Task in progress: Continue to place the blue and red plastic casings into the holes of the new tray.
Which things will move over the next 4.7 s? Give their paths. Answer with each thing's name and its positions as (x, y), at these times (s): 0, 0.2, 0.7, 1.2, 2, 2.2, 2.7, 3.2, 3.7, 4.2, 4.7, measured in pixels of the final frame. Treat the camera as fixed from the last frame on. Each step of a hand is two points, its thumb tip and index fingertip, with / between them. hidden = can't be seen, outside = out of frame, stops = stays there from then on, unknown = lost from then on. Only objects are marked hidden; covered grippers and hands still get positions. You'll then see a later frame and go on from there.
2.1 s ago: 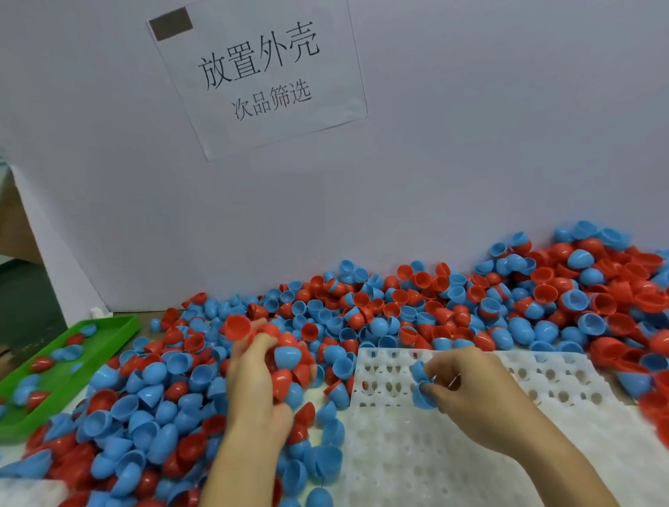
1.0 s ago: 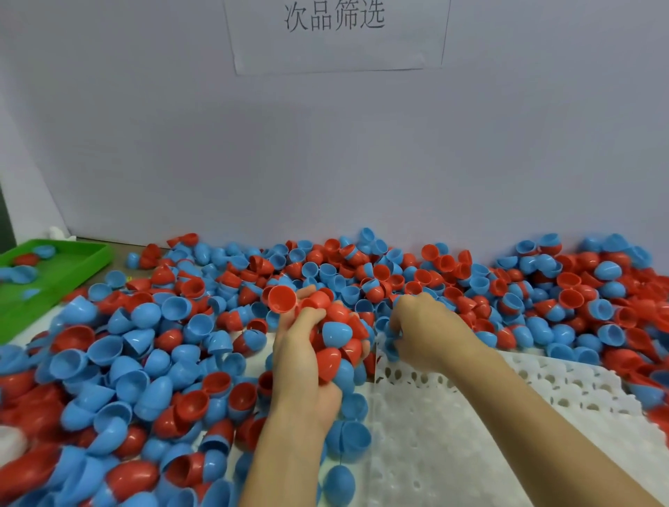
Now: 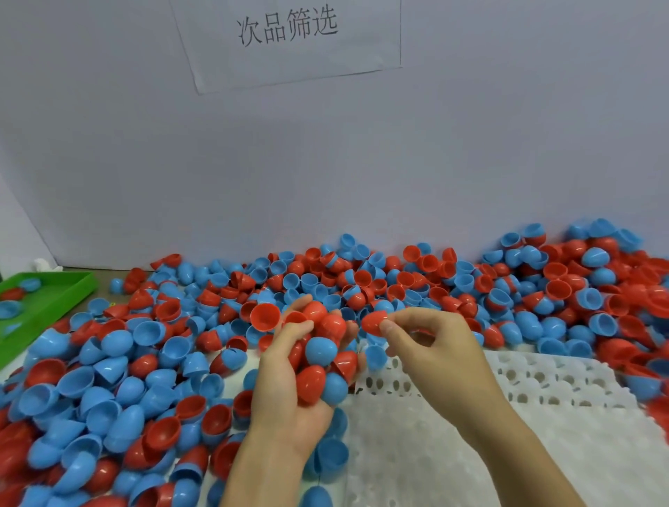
handful of red and blue casings: (319, 353) (327, 356) (315, 356) (320, 355) (356, 377) (360, 379) (327, 357) (349, 371) (331, 356) (333, 351) (347, 364)
red casing: (375, 323) (371, 329) (469, 432) (156, 218) (100, 275) stops
red casing: (264, 317) (275, 315) (262, 318) (275, 316) (345, 321) (372, 297) (391, 303) (369, 320) (412, 316) (394, 340) (395, 342)
red casing: hidden hidden hidden hidden (351, 343) (382, 327) (402, 327) (382, 329) (419, 330) (399, 360) (398, 368)
left hand: (323, 320)/(325, 295) (328, 322)/(330, 300) (305, 319)/(305, 305) (316, 322)/(313, 302) (380, 337)/(384, 334) (390, 344)/(394, 325) (334, 316)/(337, 295) (379, 330)/(376, 310) (333, 315)/(334, 296) (330, 311)/(336, 294) (357, 335)/(360, 296)
right hand: (378, 317)/(369, 326) (368, 325)/(360, 332) (440, 411)/(442, 421) (386, 332)/(354, 295) (370, 335)/(332, 328) (387, 315)/(365, 297) (396, 316)/(385, 302) (392, 318)/(365, 311) (416, 315)/(422, 292) (403, 346)/(383, 320) (370, 338)/(366, 311)

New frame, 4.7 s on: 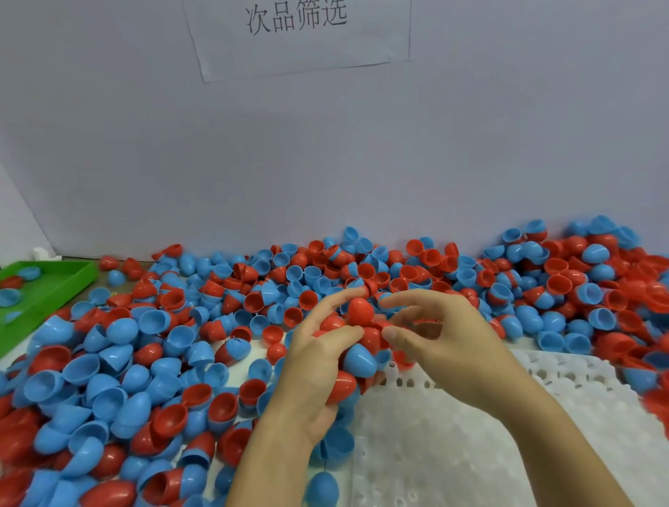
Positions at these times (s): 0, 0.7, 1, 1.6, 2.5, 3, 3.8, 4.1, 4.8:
handful of red and blue casings: (354, 353) (362, 356) (354, 351) (367, 367) (358, 359) (357, 355) (363, 369) (364, 368) (319, 354)
red casing: (383, 330) (449, 350) (330, 240) hidden hidden hidden hidden hidden hidden
red casing: hidden hidden hidden (374, 320) (415, 306) (318, 217) hidden hidden hidden
red casing: hidden hidden hidden hidden hidden hidden (379, 344) (394, 314) (439, 390)
left hand: (364, 325)/(368, 287) (378, 325)/(375, 300) (362, 315)/(363, 294) (371, 329)/(388, 301) (358, 317)/(367, 301) (349, 317)/(359, 307) (371, 321)/(385, 308) (373, 322)/(384, 314) (315, 319)/(326, 314)
right hand: (377, 328)/(373, 302) (446, 342)/(427, 352) (394, 330)/(416, 209) (371, 318)/(373, 308) (413, 290)/(415, 285) (373, 306)/(401, 217) (374, 338)/(362, 325) (397, 309)/(381, 286) (424, 382)/(409, 380)

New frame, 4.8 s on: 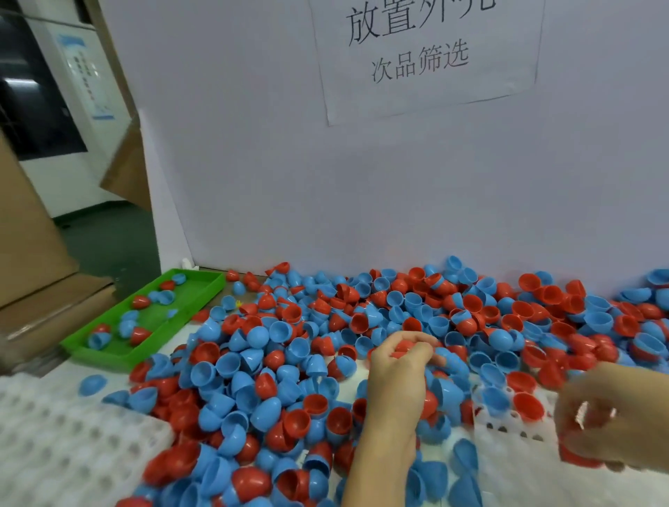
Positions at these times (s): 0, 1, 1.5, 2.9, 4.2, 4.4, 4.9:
handful of red and blue casings: (432, 385) (452, 402) (462, 400) (463, 400) (467, 406) (464, 408) (479, 416)
red casing: (578, 450) (231, 284) stops
red casing: hidden (455, 375) (462, 363) (575, 385) (566, 415) stops
blue casing: hidden hidden hidden hidden (517, 353) (508, 376) (518, 403)
blue casing: hidden hidden hidden hidden (485, 338) (479, 347) (508, 361)
left hand: (427, 348)/(440, 345) (456, 339)/(468, 353) (457, 318)/(488, 338) (477, 340)/(472, 348) (482, 335)/(495, 335) (484, 340)/(483, 331) (509, 348)/(507, 346)
right hand: (555, 436)/(539, 430) (448, 375)/(444, 358) (455, 358)/(452, 346) (569, 371)/(553, 365) (504, 330)/(505, 332) (494, 356)/(500, 340) (496, 383)/(487, 376)

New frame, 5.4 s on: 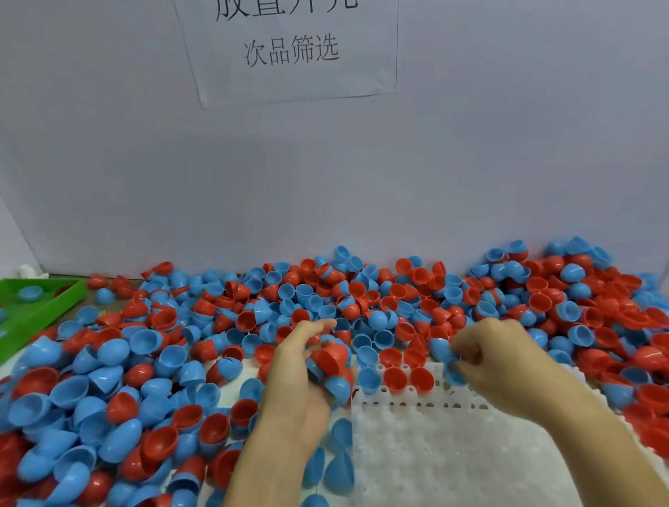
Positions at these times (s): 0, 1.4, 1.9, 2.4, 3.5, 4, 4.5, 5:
handful of red and blue casings: (331, 368) (369, 381) (371, 382) (368, 382) (372, 361) (375, 377) (381, 384) hidden
red casing: hidden (428, 325) (398, 353) (461, 334) hidden hidden hidden (470, 381)
red casing: hidden (402, 327) (387, 329) (453, 314) hidden hidden hidden (462, 359)
blue casing: hidden hidden hidden hidden (371, 338) (405, 345) (416, 348) (496, 380)
blue casing: hidden hidden hidden hidden (381, 360) (420, 326) (407, 325) (484, 359)
left hand: (334, 324)/(342, 325) (361, 348)/(393, 332) (381, 312)/(408, 332) (377, 336)/(404, 339) (361, 317)/(389, 313) (400, 338)/(408, 338) (407, 347)/(412, 344) (405, 360)/(395, 345)
right hand: (457, 361)/(461, 375) (433, 312)/(426, 325) (396, 341)/(392, 341) (458, 323)/(447, 317) (377, 349)/(375, 338) (425, 316)/(403, 297) (417, 336)/(404, 325) (504, 377)/(478, 357)

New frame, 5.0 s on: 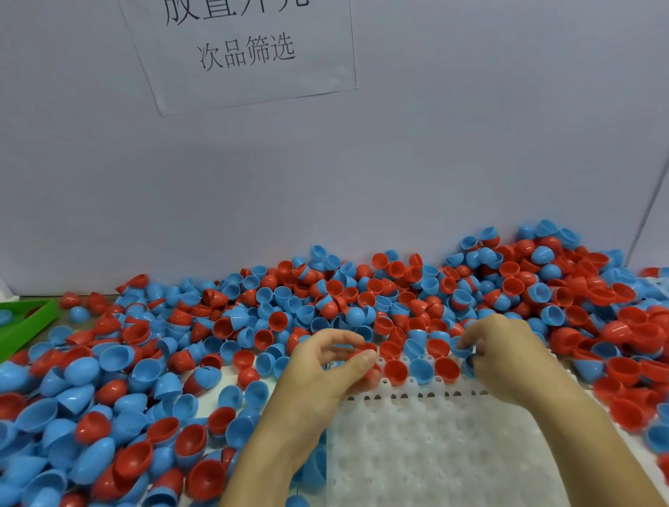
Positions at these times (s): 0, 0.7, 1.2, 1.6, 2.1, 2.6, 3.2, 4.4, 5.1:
red casing: (364, 368) (368, 367) (241, 215) hidden hidden hidden hidden hidden hidden
handful of red and blue casings: hidden hidden hidden hidden hidden (313, 279) (254, 258) (317, 343) (321, 361)
red casing: hidden hidden hidden hidden hidden hidden hidden (377, 329) (378, 352)
left hand: (376, 354)/(368, 340) (376, 356)/(373, 349) (229, 275)/(222, 268) (327, 335)/(332, 328) (315, 280)/(296, 252) (327, 288)/(306, 266) (257, 253)/(254, 247) (314, 315)/(316, 291) (328, 340)/(326, 330)
right hand: (479, 362)/(454, 345) (473, 358)/(458, 343) (459, 348)/(452, 337) (457, 349)/(451, 338) (456, 344)/(452, 335) (455, 341)/(452, 334) (457, 340)/(453, 334) (343, 328)/(341, 306) (381, 336)/(356, 322)

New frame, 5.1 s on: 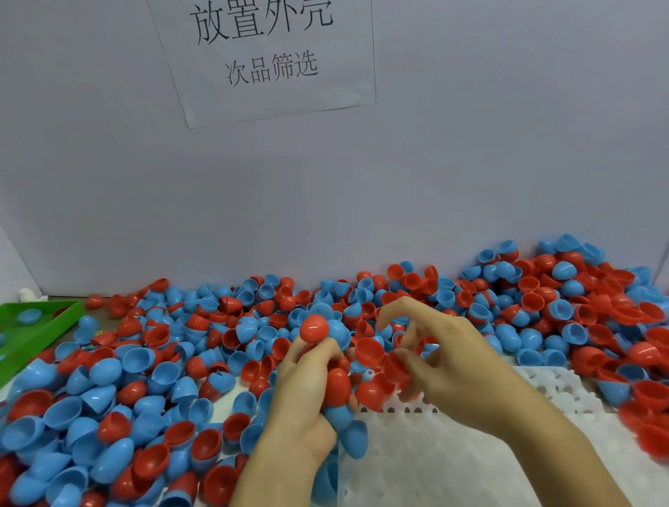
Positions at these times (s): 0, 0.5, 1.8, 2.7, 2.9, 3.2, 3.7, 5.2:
handful of red and blue casings: (337, 371) (319, 370) (329, 369) (322, 371) (323, 365) (320, 338) (326, 359) (337, 358)
red casing: (397, 366) (533, 357) (511, 386) stops
red casing: (369, 352) (519, 334) (497, 363) stops
red casing: hidden hidden (361, 376) (363, 348) (391, 340) (392, 353) (348, 335) (522, 362)
red casing: hidden hidden (326, 377) (332, 368) (356, 353) (361, 377) (346, 374) (540, 385)
left hand: (344, 350)/(342, 341) (331, 349)/(333, 338) (339, 340)/(339, 329) (331, 347)/(330, 348) (326, 347)/(321, 338) (328, 329)/(335, 315) (330, 335)/(329, 327) (350, 340)/(360, 333)
right hand: (398, 349)/(374, 334) (538, 348)/(518, 344) (486, 346)/(476, 328) (347, 356)/(332, 338) (372, 344)/(356, 324) (368, 360)/(352, 337) (338, 345)/(341, 306) (505, 337)/(482, 319)

